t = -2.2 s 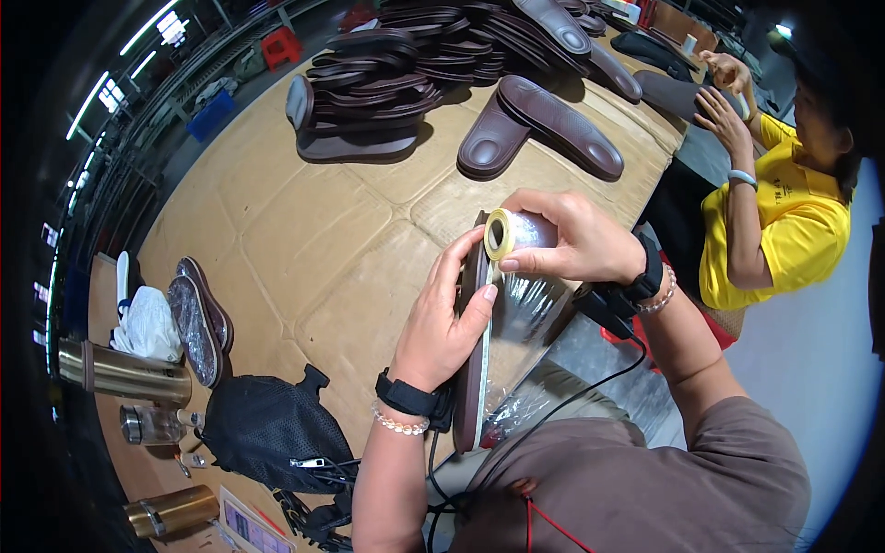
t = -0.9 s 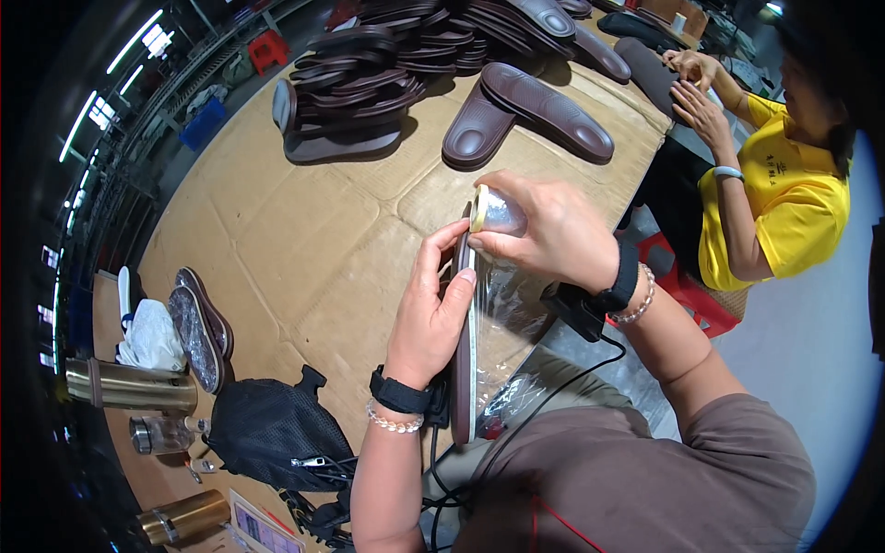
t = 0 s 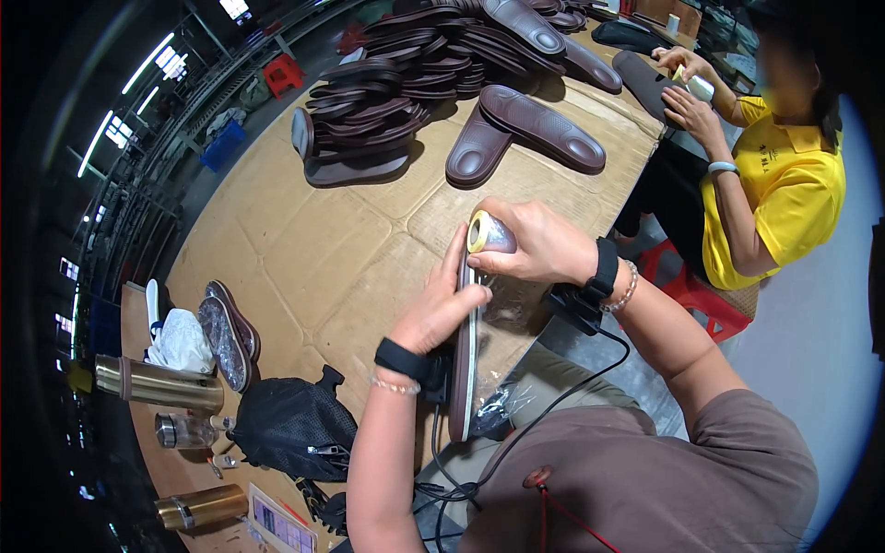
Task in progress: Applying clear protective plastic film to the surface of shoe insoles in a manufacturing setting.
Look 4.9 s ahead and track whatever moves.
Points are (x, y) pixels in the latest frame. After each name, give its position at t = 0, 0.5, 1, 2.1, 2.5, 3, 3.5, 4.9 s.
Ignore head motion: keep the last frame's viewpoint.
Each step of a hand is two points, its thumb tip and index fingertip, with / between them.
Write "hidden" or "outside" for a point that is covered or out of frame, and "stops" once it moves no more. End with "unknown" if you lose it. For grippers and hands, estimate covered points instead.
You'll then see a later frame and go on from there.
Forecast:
brown shoe insole: (466, 336) (471, 333) (484, 392) (489, 364) (487, 364) (487, 365) (491, 379) (490, 390)
roll of clear film with yellow tape edge: (491, 234) (503, 232) (500, 279) (502, 282) (499, 279) (498, 279) (505, 296) (513, 283)
left hand: (484, 294)/(460, 229) (486, 290)/(452, 223) (485, 379)/(459, 266) (498, 360)/(445, 266) (500, 357)/(437, 269) (501, 359)/(440, 270) (485, 352)/(449, 271) (501, 363)/(461, 282)
right hand: (475, 260)/(488, 229) (483, 259)/(489, 223) (484, 321)/(474, 269) (488, 322)/(481, 256) (489, 313)/(479, 254) (487, 310)/(480, 258) (497, 328)/(474, 262) (494, 318)/(486, 256)

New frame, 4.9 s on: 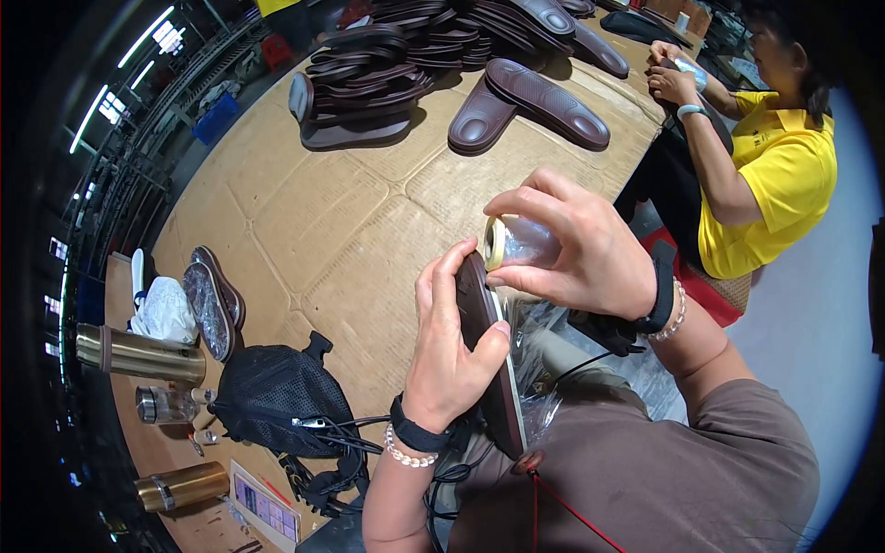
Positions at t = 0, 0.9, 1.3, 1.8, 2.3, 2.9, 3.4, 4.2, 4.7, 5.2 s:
brown shoe insole: (492, 357) (498, 347) (502, 346) (460, 296) (368, 240) (374, 236) (373, 236) (404, 274) (424, 277) (427, 288)
roll of clear film with yellow tape edge: (523, 242) (539, 239) (538, 239) (554, 173) (428, 171) (453, 127) (442, 127) (489, 185) (514, 168) (509, 177)
left hand: (504, 328)/(466, 241) (519, 342)/(464, 249) (523, 340)/(469, 246) (495, 341)/(403, 162) (398, 266)/(358, 140) (404, 279)/(352, 146) (403, 278)/(352, 148) (439, 286)/(400, 196) (457, 290)/(421, 196) (461, 296)/(429, 210)
right hand: (500, 278)/(497, 212) (512, 286)/(507, 201) (507, 279)/(511, 203) (500, 243)/(517, 117) (405, 230)/(395, 127) (420, 188)/(415, 85) (416, 177)/(417, 92) (463, 243)/(459, 138) (488, 219)/(491, 123) (476, 224)/(491, 131)

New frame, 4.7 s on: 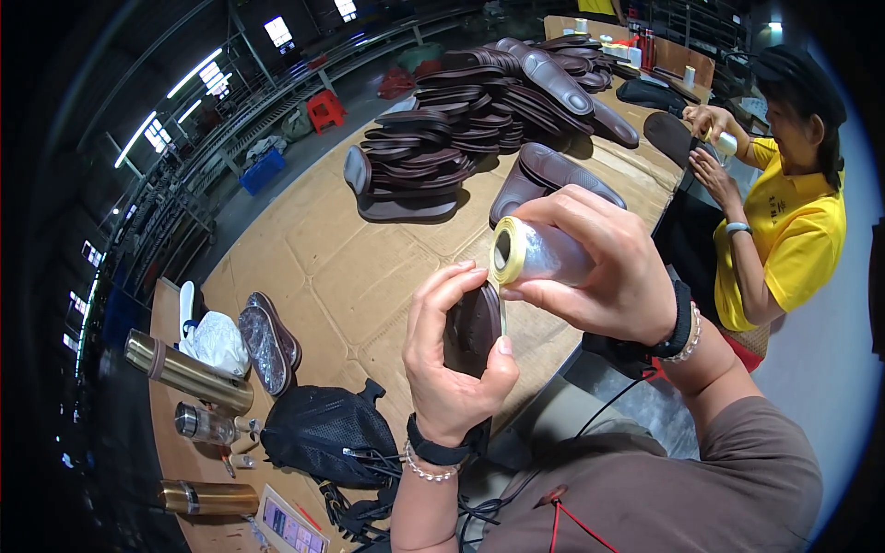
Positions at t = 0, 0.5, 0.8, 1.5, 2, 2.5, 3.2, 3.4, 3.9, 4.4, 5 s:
brown shoe insole: (476, 332) (478, 340) (479, 358) (485, 376) (485, 394) (477, 413) (472, 412) (473, 413) (477, 414) (473, 416) (457, 363)
roll of clear film with yellow tape edge: (539, 254) (536, 262) (532, 290) (537, 288) (539, 321) (540, 381) (534, 370) (532, 373) (531, 384) (535, 397) (521, 386)
left hand: (499, 342)/(475, 274) (502, 347)/(481, 284) (507, 363)/(477, 308) (508, 386)/(473, 332) (514, 411)/(474, 354) (514, 453)/(488, 382) (516, 450)/(469, 382) (515, 453)/(471, 387) (519, 459)/(480, 393) (525, 466)/(476, 407) (494, 427)/(446, 379)
right hand: (522, 291)/(524, 223) (514, 294)/(524, 229) (520, 329)/(511, 254) (511, 325)/(519, 259) (518, 359)/(520, 292) (525, 416)/(521, 353) (517, 410)/(514, 346) (515, 407)/(513, 351) (517, 418)/(516, 361) (520, 425)/(523, 373) (510, 412)/(509, 369)

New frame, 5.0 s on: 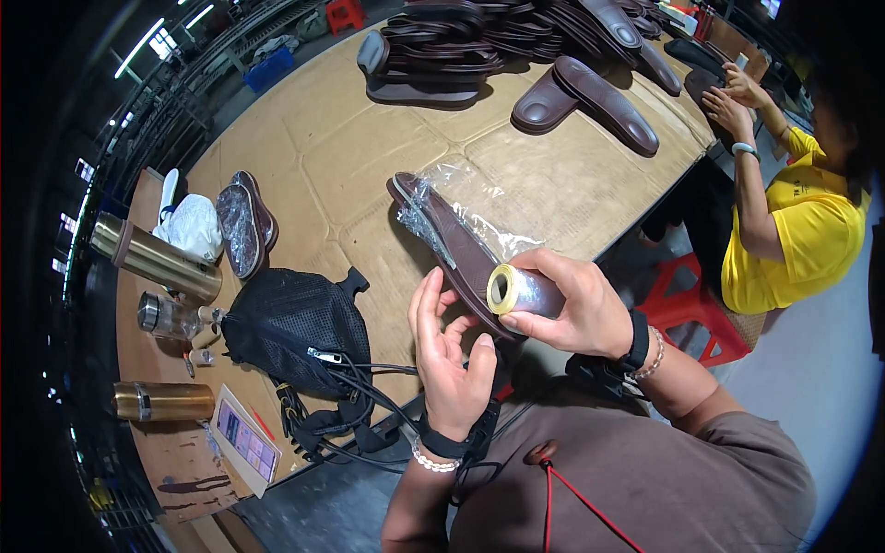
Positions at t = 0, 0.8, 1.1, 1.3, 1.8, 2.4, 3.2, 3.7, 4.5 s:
brown shoe insole: (454, 253) (482, 203) (493, 193) (490, 190) (481, 189) (486, 189) (502, 198) (510, 204) (510, 202)
roll of clear film with yellow tape edge: (524, 292) (542, 260) (551, 254) (550, 257) (546, 256) (550, 251) (564, 244) (578, 239) (565, 218)
left hand: (484, 337)/(437, 271) (530, 297)/(511, 231) (551, 286)/(524, 218) (546, 282)/(519, 223) (545, 276)/(515, 224) (552, 270)/(515, 221) (536, 291)/(520, 206) (535, 291)/(534, 208) (530, 288)/(530, 201)
right hand: (508, 320)/(514, 269) (527, 303)/(522, 235) (553, 269)/(536, 205) (524, 147)/(516, 139) (495, 147)/(494, 140) (545, 194)/(539, 185) (555, 274)/(548, 226) (568, 285)/(554, 227) (546, 244)/(553, 193)

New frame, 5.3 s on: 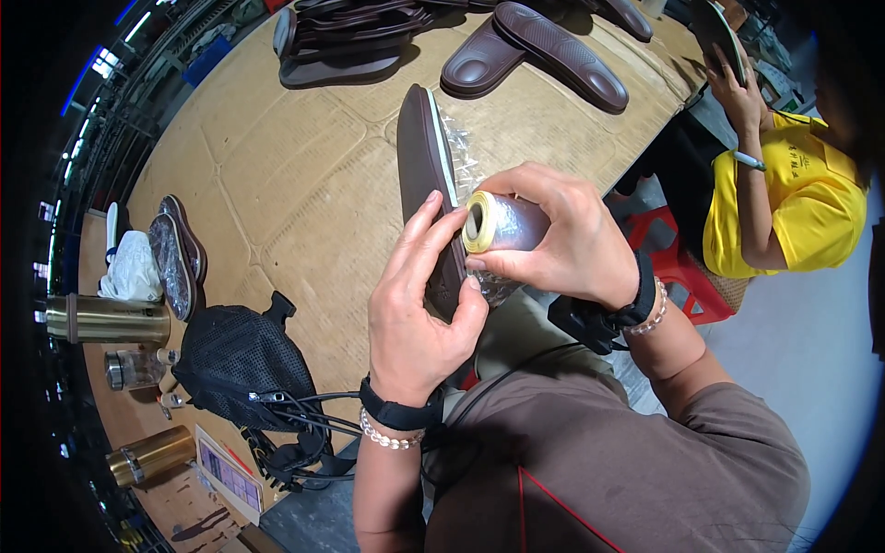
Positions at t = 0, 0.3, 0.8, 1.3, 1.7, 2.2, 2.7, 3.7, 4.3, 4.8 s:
roll of clear film with yellow tape edge: (505, 224) (507, 232) (502, 214) (498, 219) (499, 223) (499, 195) (492, 198) (489, 204) (492, 168) (496, 162)
left hand: (458, 283)/(458, 208) (457, 282)/(457, 210) (455, 285)/(453, 207) (462, 280)/(450, 211) (460, 277)/(450, 217) (450, 278)/(449, 215) (448, 277)/(441, 215) (451, 256)/(406, 177) (458, 259)/(412, 172) (463, 263)/(419, 173)
right hand: (479, 256)/(486, 193) (490, 274)/(485, 198) (475, 245)/(490, 184) (478, 246)/(492, 184) (481, 257)/(484, 187) (470, 229)/(490, 169) (466, 226)/(486, 171) (466, 232)/(481, 179) (459, 201)/(488, 148) (477, 210)/(482, 136)

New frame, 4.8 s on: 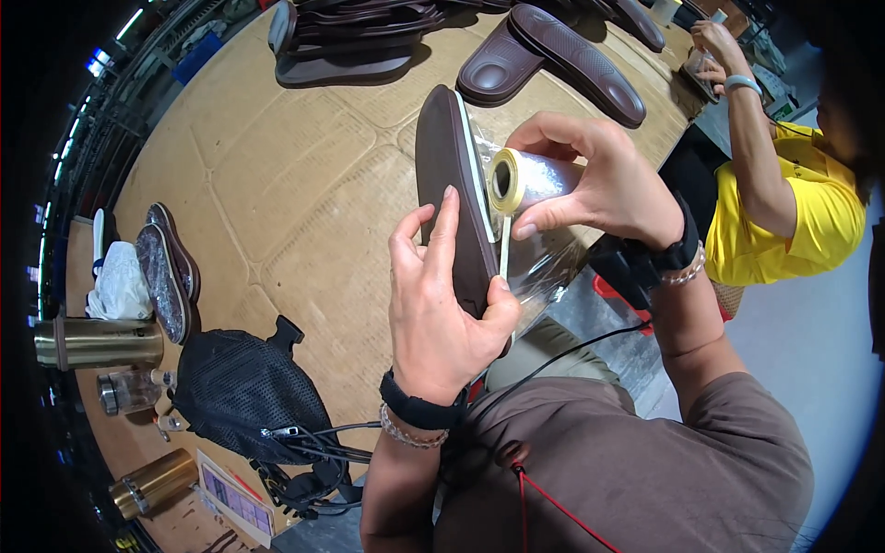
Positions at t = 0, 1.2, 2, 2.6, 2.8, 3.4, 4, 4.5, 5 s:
brown shoe insole: (463, 214) (460, 216) (454, 220) (444, 221) (442, 220) (447, 222) (455, 219) stops
roll of clear film with yellow tape edge: (532, 182) (521, 183) (502, 179) (490, 186) (486, 187) (492, 189) (514, 164) (507, 165) (504, 168)
left hand: (491, 287)/(446, 190) (488, 285)/(437, 192) (473, 263)/(418, 193) (455, 271)/(418, 201) (449, 271)/(415, 201) (446, 236)/(427, 188) (468, 244)/(433, 182) (457, 243)/(433, 179) (469, 243)/(430, 184)
right hand: (513, 234)/(517, 152) (494, 213)/(511, 155) (478, 211)/(499, 157) (467, 218)/(493, 160) (464, 222)/(490, 164) (465, 225)/(486, 176) (488, 195)/(505, 136) stops

